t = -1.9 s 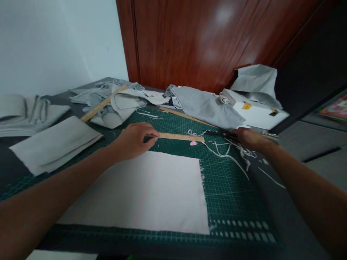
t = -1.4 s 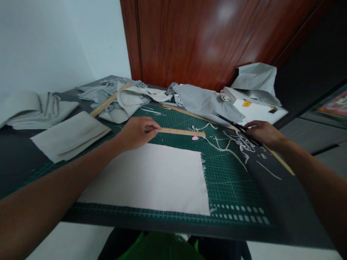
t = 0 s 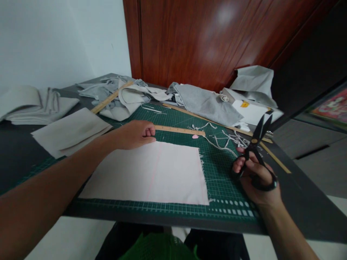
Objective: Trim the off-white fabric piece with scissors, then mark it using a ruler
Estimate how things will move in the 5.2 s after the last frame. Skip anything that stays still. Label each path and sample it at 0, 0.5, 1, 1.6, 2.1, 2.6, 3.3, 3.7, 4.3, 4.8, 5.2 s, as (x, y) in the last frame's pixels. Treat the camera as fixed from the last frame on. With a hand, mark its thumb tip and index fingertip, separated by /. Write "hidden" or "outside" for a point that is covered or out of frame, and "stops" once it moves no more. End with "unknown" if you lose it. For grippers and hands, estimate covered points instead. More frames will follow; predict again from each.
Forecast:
black tailor's scissors: (254, 149) (253, 152) (247, 151) (235, 157) (231, 160) (209, 127) (221, 122) (220, 126) (207, 135) (204, 137) (204, 139)
off-white frayed fabric piece: (152, 172) (152, 172) (158, 174) (164, 163) (162, 143) (175, 105) (180, 124) (182, 123) (178, 92) (170, 85) (172, 92)
left hand: (156, 140)/(152, 139) (183, 159)/(183, 141) (182, 160)/(181, 144) (191, 141)/(197, 137) (203, 108)/(196, 120) (203, 67)/(196, 84) (214, 118)/(203, 119) (215, 110)/(207, 116) (201, 54)/(202, 65) (189, 43)/(191, 54) (196, 54)/(195, 64)
right hand: (246, 159)/(240, 150) (244, 163)/(238, 153) (239, 165)/(234, 154) (226, 171)/(222, 158) (221, 173)/(216, 161) (196, 143)/(200, 129) (208, 131)/(211, 125) (207, 136)/(209, 129) (196, 148)/(196, 134) (192, 152)/(195, 135) (192, 152)/(195, 134)

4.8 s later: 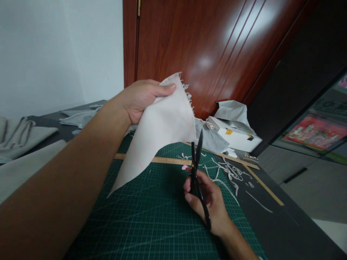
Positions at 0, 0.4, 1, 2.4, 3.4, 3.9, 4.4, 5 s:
black tailor's scissors: (195, 176) (195, 177) (196, 176) (214, 163) (212, 163) (217, 161) (221, 161) (194, 183)
off-white frayed fabric piece: (158, 129) (161, 135) (165, 136) (165, 142) (170, 185) (181, 182) (184, 184) (174, 137)
left hand: (176, 91)/(179, 99) (183, 99)/(182, 106) (187, 99)/(188, 106) (189, 111)/(189, 117) (195, 183)/(198, 170) (209, 172)/(204, 170) (212, 169)/(206, 170) (201, 109)/(194, 112)
right hand: (183, 195)/(186, 172) (183, 194)/(185, 171) (184, 191)/(187, 172) (201, 174)/(203, 166) (199, 181)/(203, 169) (203, 179)/(208, 167) (207, 173)/(209, 168) (183, 210)/(183, 178)

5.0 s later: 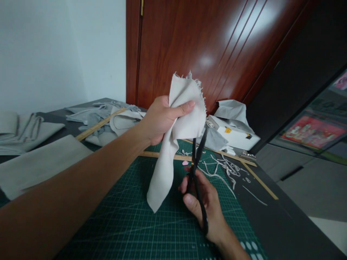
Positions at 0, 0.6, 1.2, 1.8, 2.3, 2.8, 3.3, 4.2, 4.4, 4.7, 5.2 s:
off-white frayed fabric piece: (176, 131) (180, 139) stops
left hand: (201, 107)/(195, 109) (200, 119)/(194, 119) (199, 122)/(196, 124) (200, 123)/(196, 125) (201, 123)/(195, 127) stops
right hand: (184, 195)/(184, 170) (184, 199)/(185, 173) (188, 196)/(188, 172) (188, 197)/(189, 175) (188, 196)/(189, 177) (189, 196)/(189, 178) (188, 196)/(189, 180) (189, 196)/(189, 181) stops

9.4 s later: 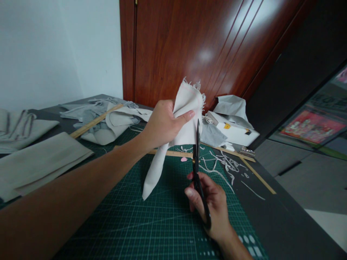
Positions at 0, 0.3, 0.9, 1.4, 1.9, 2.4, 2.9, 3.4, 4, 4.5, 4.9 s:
off-white frayed fabric piece: (178, 134) (178, 134) (178, 133) (178, 133) (178, 133) (178, 133) (180, 138) (181, 140) stops
left hand: (195, 113)/(188, 120) (195, 113)/(188, 119) (195, 112)/(188, 118) (195, 112)/(189, 118) (195, 112)/(187, 118) (197, 114)/(189, 118) (200, 118)/(190, 124) (201, 120)/(192, 126) (202, 123)/(194, 126) (203, 124)/(196, 127) (200, 123)/(192, 126)

